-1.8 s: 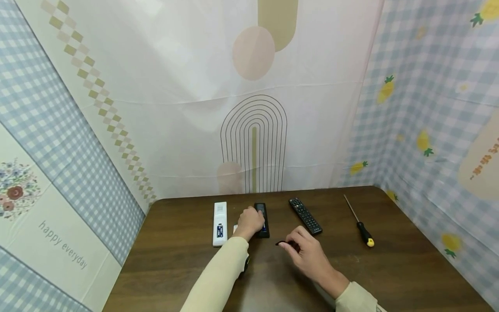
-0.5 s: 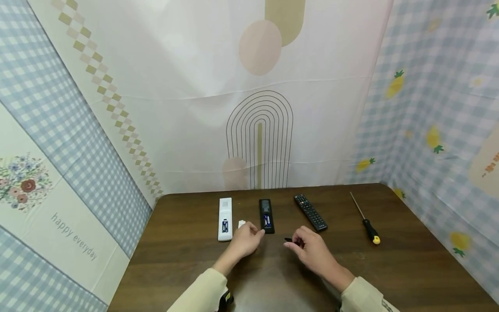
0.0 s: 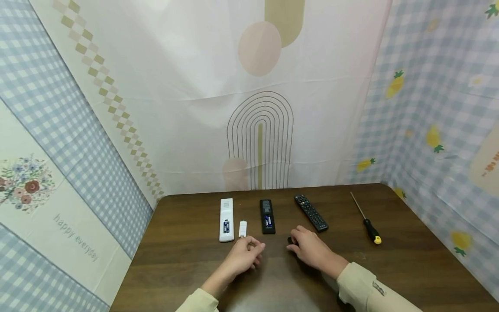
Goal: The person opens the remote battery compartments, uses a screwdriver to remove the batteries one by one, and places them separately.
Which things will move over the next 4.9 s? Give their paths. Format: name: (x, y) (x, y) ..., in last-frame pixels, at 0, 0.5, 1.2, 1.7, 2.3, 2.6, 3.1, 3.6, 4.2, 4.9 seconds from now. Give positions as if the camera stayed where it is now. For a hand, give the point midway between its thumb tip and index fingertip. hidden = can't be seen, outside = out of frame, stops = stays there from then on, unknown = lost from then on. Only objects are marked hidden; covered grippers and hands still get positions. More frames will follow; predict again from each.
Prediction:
plain black battery cover: (292, 240) hidden hidden hidden (290, 227) stops
left hand: (265, 246) (262, 247) (260, 245) (256, 244) (256, 244) (257, 245) (264, 238) (301, 212) (314, 204) (312, 205)
right hand: (292, 246) (287, 242) (287, 232) (288, 232) (307, 229) (311, 232) (318, 236) (326, 239) (332, 238) (331, 236)

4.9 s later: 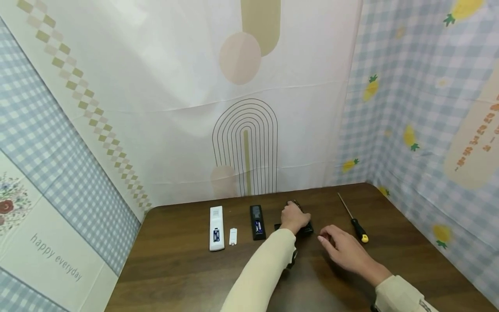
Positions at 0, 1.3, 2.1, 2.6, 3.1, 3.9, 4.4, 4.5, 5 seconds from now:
black remote with white label: (302, 217) (271, 221) (276, 227) (280, 232) (280, 233) (275, 233) (287, 227) (291, 225) (304, 219)
black battery cover with round sticker: hidden (273, 239) (281, 247) (283, 255) (284, 255) (297, 247) (308, 254) (311, 254) (320, 256)
left hand: (301, 208) (274, 218) (278, 227) (283, 233) (283, 233) (277, 231) (290, 224) (294, 223) (304, 213)
right hand: (320, 237) (314, 237) (282, 238) (283, 242) (285, 243) (291, 239) (306, 242) (310, 242) (319, 242)

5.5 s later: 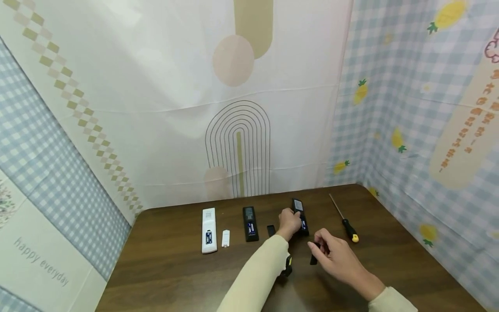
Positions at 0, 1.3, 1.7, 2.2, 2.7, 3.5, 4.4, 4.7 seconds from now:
black battery cover with round sticker: (315, 257) (313, 257) (314, 254) (315, 249) (324, 235) (322, 228) stops
left hand: (299, 213) (303, 220) (303, 234) (263, 253) (246, 258) (239, 263) (234, 265) (231, 264)
right hand: (314, 243) (312, 245) (315, 243) (315, 242) (328, 237) (328, 238) (330, 232) (337, 230)

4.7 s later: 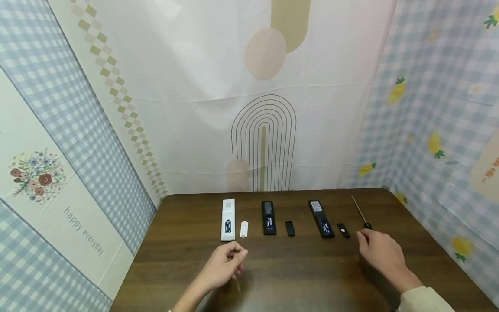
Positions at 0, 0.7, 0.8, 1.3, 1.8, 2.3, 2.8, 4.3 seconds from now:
white remote control: (228, 219) (228, 219) (228, 219) (229, 219) (229, 220) (224, 221) (219, 226) (221, 231)
blue and silver battery: (229, 227) (229, 227) (229, 227) (229, 227) (230, 227) (221, 230) (223, 236) (232, 239)
blue and silver battery: (226, 227) (226, 227) (226, 227) (227, 227) (228, 226) (218, 229) (220, 237) (229, 242)
left hand: (249, 254) (230, 227) (229, 223) (231, 215) (231, 215) (228, 216) (223, 219) (222, 221)
right hand: (359, 233) (361, 233) (361, 233) (362, 232) (359, 234) (360, 234) (367, 232) (372, 216)

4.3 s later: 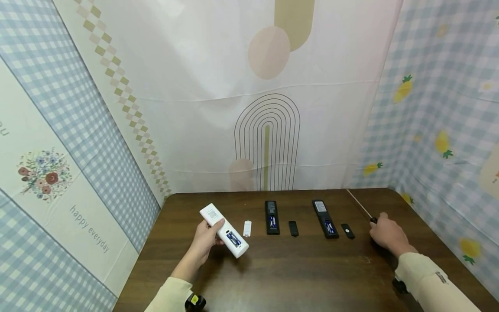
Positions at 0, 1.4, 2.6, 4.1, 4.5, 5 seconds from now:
white remote control: (224, 231) (221, 227) (228, 221) (227, 217) stops
black and yellow screwdriver: (373, 218) (303, 238) (284, 240) (272, 235) stops
blue and silver battery: (235, 238) (233, 233) (238, 230) (235, 227) (234, 222) (235, 222)
blue and silver battery: (232, 241) (231, 236) (234, 231) (232, 228) (232, 224) (232, 224)
left hand: (225, 220) (219, 219) (229, 213) (228, 210) stops
right hand: (377, 217) (308, 244) (287, 246) (274, 241) (271, 238) (272, 236)

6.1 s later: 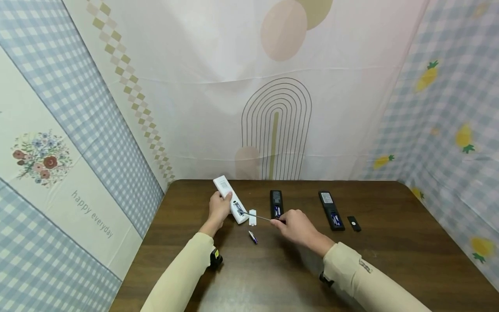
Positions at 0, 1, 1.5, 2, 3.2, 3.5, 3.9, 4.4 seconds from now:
blue and silver battery: (253, 237) (269, 256) stops

